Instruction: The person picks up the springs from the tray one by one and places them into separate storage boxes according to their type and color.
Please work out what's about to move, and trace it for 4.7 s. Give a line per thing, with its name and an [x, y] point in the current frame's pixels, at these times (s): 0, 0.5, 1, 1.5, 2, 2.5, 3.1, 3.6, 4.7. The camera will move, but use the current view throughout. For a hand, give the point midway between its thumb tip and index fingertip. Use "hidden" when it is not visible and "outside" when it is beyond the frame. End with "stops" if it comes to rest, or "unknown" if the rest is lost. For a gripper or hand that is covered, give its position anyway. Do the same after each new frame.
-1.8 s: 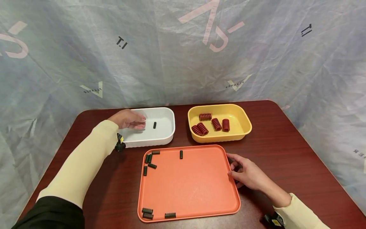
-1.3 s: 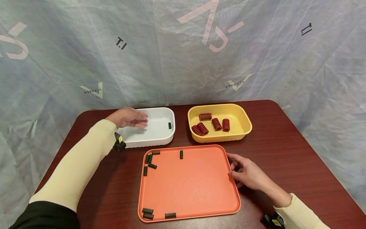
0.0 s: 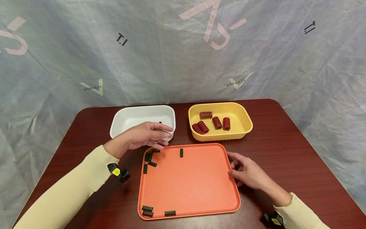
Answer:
small dark green spring: [181, 153] [181, 153] [181, 153] [181, 153] [181, 154] [180, 155] [182, 153] [184, 151] [166, 126]
left hand: [170, 133] [178, 144] [181, 148] [184, 151] [185, 157] [184, 158] [184, 154] [185, 150] [166, 124]

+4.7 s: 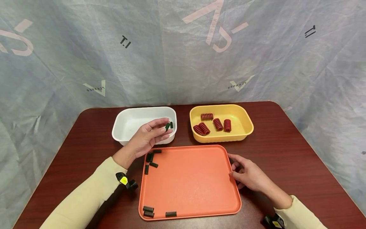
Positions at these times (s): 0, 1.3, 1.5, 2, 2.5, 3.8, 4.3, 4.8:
small dark green spring: [168, 127] [151, 114] [152, 114] [151, 115] [151, 118] [167, 124] stops
left hand: [168, 125] [152, 112] [152, 112] [152, 114] [150, 119] [154, 116] [157, 124] [160, 139]

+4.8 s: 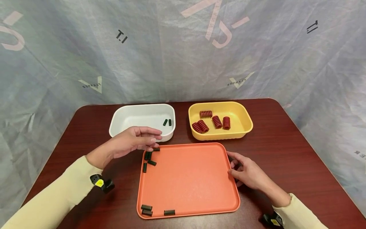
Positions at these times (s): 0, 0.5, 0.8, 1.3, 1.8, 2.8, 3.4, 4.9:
small dark green spring: [152, 163] [152, 163] [152, 163] [154, 165] [154, 163] [156, 159] [157, 152] [143, 120]
left hand: [158, 137] [155, 151] [155, 157] [156, 162] [158, 164] [160, 155] [159, 148] [147, 118]

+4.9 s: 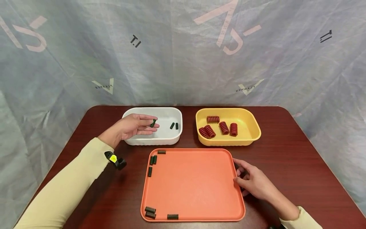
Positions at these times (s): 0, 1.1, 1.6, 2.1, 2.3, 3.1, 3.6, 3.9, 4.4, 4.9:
small dark green spring: [153, 123] [147, 122] [145, 122] [145, 122] [160, 122] stops
left hand: [154, 120] [153, 120] [152, 121] [151, 121] [152, 121] [153, 121] [157, 132] [159, 142] [160, 148] [161, 152]

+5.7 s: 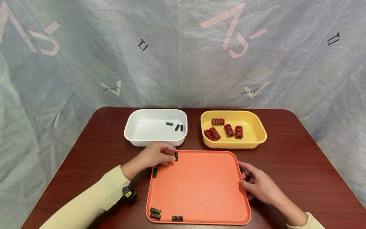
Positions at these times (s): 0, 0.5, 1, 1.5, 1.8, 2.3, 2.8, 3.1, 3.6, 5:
small dark green spring: [176, 156] [177, 155] [178, 158] [181, 157] [182, 158] [186, 160] [187, 159] [189, 159] [186, 156] [162, 122]
left hand: [176, 156] [179, 158] [179, 160] [182, 161] [182, 158] [187, 159] [187, 161] [188, 160] [185, 156] [161, 124]

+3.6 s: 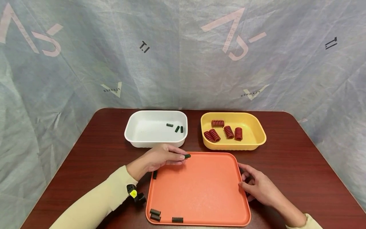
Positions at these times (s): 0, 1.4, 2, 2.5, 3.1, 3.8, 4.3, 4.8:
small dark green spring: [187, 156] [164, 122] [163, 125] [162, 129] [163, 125] stops
left hand: [185, 157] [161, 125] [161, 126] [159, 128] [157, 124] [163, 141] [165, 155] [165, 156]

